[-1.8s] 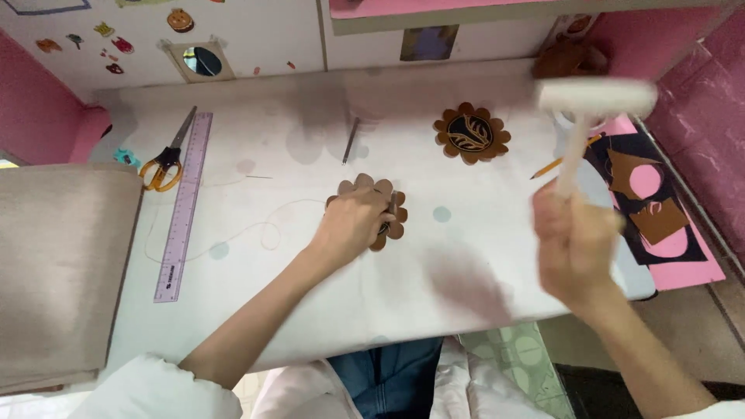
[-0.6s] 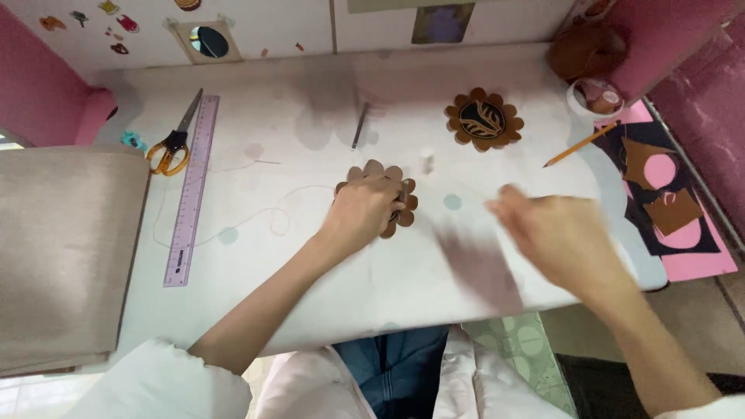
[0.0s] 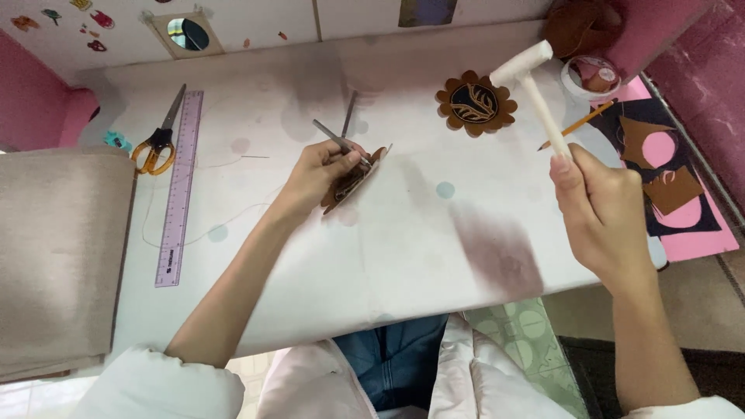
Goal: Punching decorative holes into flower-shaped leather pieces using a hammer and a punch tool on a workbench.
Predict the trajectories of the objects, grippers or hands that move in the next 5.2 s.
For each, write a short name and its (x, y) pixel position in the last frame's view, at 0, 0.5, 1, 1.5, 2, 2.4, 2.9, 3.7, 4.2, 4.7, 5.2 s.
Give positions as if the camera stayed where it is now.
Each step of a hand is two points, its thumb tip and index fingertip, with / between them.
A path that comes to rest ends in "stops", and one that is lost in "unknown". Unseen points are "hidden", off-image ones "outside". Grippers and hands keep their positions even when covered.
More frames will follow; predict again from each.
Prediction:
white mallet: (540, 105) (410, 128) (401, 132) (407, 132) (401, 136) (399, 134) (398, 134) (397, 132) (397, 133) (429, 119) (503, 141)
flat metal punch tool: (341, 142) (385, 179) (386, 181) (381, 173) (371, 170) (369, 171) (369, 170) (372, 173) (376, 178) (385, 182) (388, 182)
brown leather flower with black center: (355, 180) (374, 192) stops
left hand: (358, 154)/(363, 165) (392, 192)/(381, 200) (389, 193)/(379, 200) (384, 185)/(374, 197) (383, 191)/(384, 190) (381, 193)/(388, 187) (382, 193)/(385, 185) (384, 191)/(387, 187) (383, 193)/(387, 190) (394, 191)/(380, 200) (380, 192)/(386, 199)
right hand: (560, 157)/(577, 201) (399, 196)/(416, 180) (394, 198)/(406, 180) (399, 191)/(406, 181) (390, 208)/(404, 184) (392, 207)/(405, 182) (390, 207)/(405, 183) (392, 206)/(407, 183) (392, 207)/(406, 183) (448, 146)/(453, 183) (515, 191)/(531, 217)

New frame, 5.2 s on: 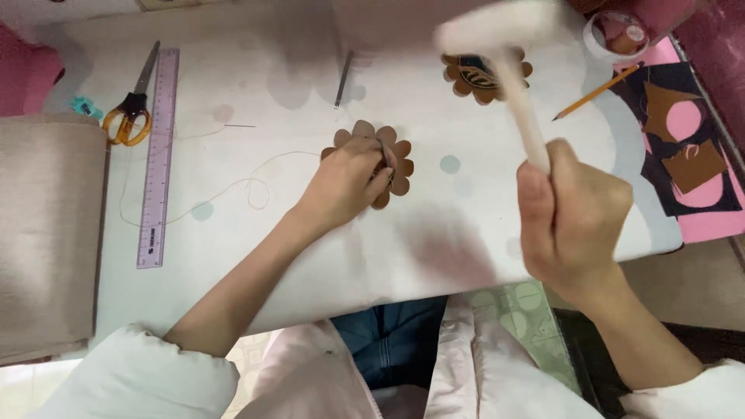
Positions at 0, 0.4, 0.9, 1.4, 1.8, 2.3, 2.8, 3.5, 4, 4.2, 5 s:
white mallet: (523, 111) (445, 131) (444, 147) (444, 157) (553, 66) (491, 113) (465, 138) (445, 152) (452, 147) (508, 121) (533, 107)
flat metal punch tool: (388, 156) (389, 155) (392, 155) (392, 156) (389, 157) (392, 161) (392, 160) (392, 158) (394, 157) (391, 159) (350, 124)
left hand: (378, 167)/(385, 175) (383, 169)/(377, 179) (390, 172)/(380, 177) (386, 166)/(379, 181) (383, 171)/(376, 184) (380, 169)/(376, 184) (383, 169)/(379, 178) (386, 164)/(380, 177) (383, 172)/(377, 182) (382, 168)/(385, 170) (352, 120)/(365, 134)
right hand: (534, 170)/(550, 199) (491, 174)/(512, 181) (494, 178)/(508, 181) (501, 179)/(514, 184) (536, 158)/(544, 159) (516, 170)/(534, 166) (510, 170)/(532, 166) (485, 179)/(509, 172) (504, 175)/(500, 175) (528, 167)/(533, 168) (555, 156)/(580, 181)

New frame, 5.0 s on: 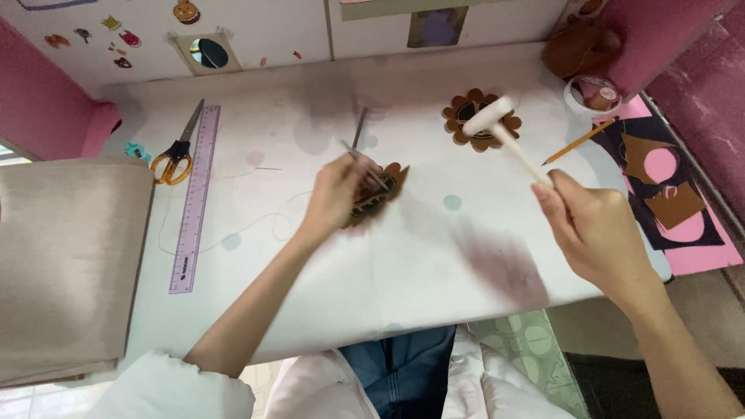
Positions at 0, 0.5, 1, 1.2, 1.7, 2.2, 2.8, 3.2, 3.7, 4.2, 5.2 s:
white mallet: (518, 151) (508, 148) (422, 146) (419, 148) (418, 146) (419, 147) (413, 147) (413, 148) (413, 148) (526, 129) (445, 193)
flat metal punch tool: (363, 165) (372, 168) (398, 197) (399, 195) (392, 188) (385, 180) (390, 185) (390, 184) (394, 188) (397, 190) (404, 194)
brown leather flower with black center: (375, 196) (379, 199) (387, 206) stops
left hand: (365, 162)/(376, 174) (377, 162)/(385, 175) (401, 208)/(385, 215) (401, 207)/(387, 214) (401, 204)/(390, 214) (398, 194)/(388, 201) (399, 196)/(387, 208) (400, 195)/(387, 206) (396, 202)/(383, 212) (392, 201)/(385, 218) (393, 202)/(390, 213)
right hand: (540, 191)/(563, 213) (516, 189)/(522, 220) (410, 211)/(421, 197) (406, 213)/(420, 196) (408, 212)/(417, 194) (414, 208)/(418, 194) (408, 219)/(419, 199) (409, 219)/(418, 200) (408, 219)/(420, 198) (528, 167)/(520, 205) (485, 224)/(502, 225)

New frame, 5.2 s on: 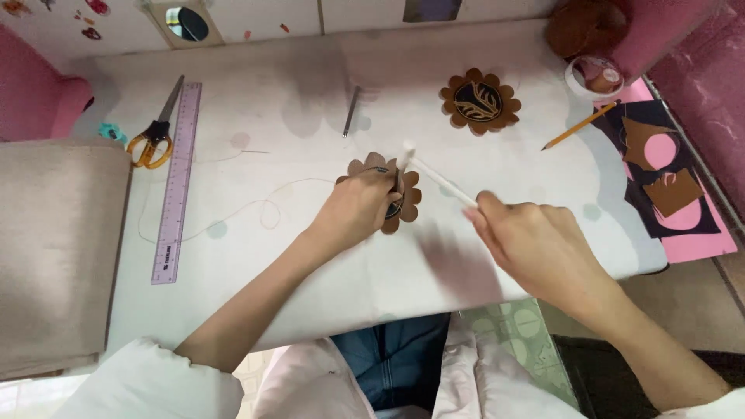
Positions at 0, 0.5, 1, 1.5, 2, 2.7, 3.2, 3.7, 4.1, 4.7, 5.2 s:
white mallet: (442, 182) (455, 167) (495, 157) (618, 123) (554, 134) (511, 120) (523, 122) (429, 142) (425, 142) (537, 123) (536, 130)
flat metal punch tool: (399, 182) (400, 184) (397, 184) (395, 183) (397, 183) (375, 165) (349, 147) (399, 187) (384, 165) (405, 162) (430, 172)
left hand: (388, 190)/(384, 201) (383, 194)/(383, 204) (378, 200)/(382, 206) (394, 197)/(391, 196) (388, 194)/(383, 203) (384, 181)/(383, 189) (373, 157)/(375, 166) (402, 196)/(392, 202) (395, 184)/(388, 187) (383, 174)/(386, 188) (402, 188)/(391, 206)
right hand: (484, 215)/(501, 216) (511, 206)/(509, 191) (514, 201)/(519, 211) (538, 194)/(533, 203) (538, 215)/(537, 213) (532, 171)/(555, 205) (537, 168)/(548, 214) (415, 203)/(433, 195) (411, 205)/(426, 193) (543, 131)/(553, 156) (418, 169)/(398, 172)

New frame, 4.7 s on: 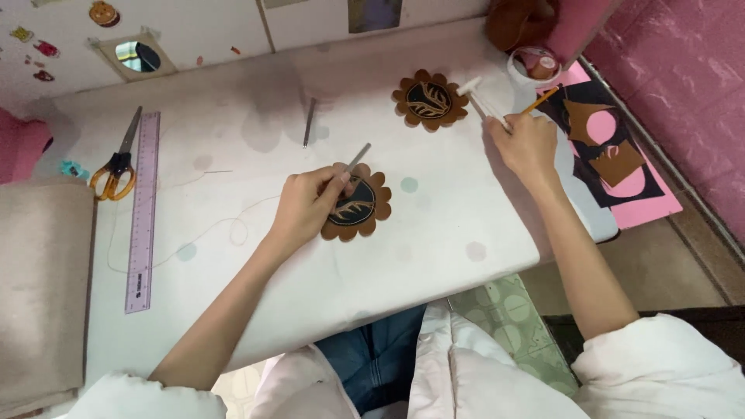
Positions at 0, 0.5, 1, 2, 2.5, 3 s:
flat metal punch tool: (355, 161) (375, 167) (499, 107) (486, 107) stops
brown leather flower with black center: (350, 201) (350, 201) (350, 201) (333, 174) (330, 92) (326, 111)
needle with thread: (218, 171) (218, 171) (210, 153) (190, 102) (285, 134) (306, 141)
left hand: (343, 176)/(348, 190) (361, 187)/(353, 205) (226, 174)/(224, 164) (192, 119)/(204, 105) (282, 138)/(291, 137) (301, 149)/(303, 144)
right hand: (491, 118)/(505, 141) (372, 167)/(355, 172) (497, 93)/(509, 111) (353, 166)/(348, 153) (334, 102)/(348, 111) (327, 128)/(335, 122)

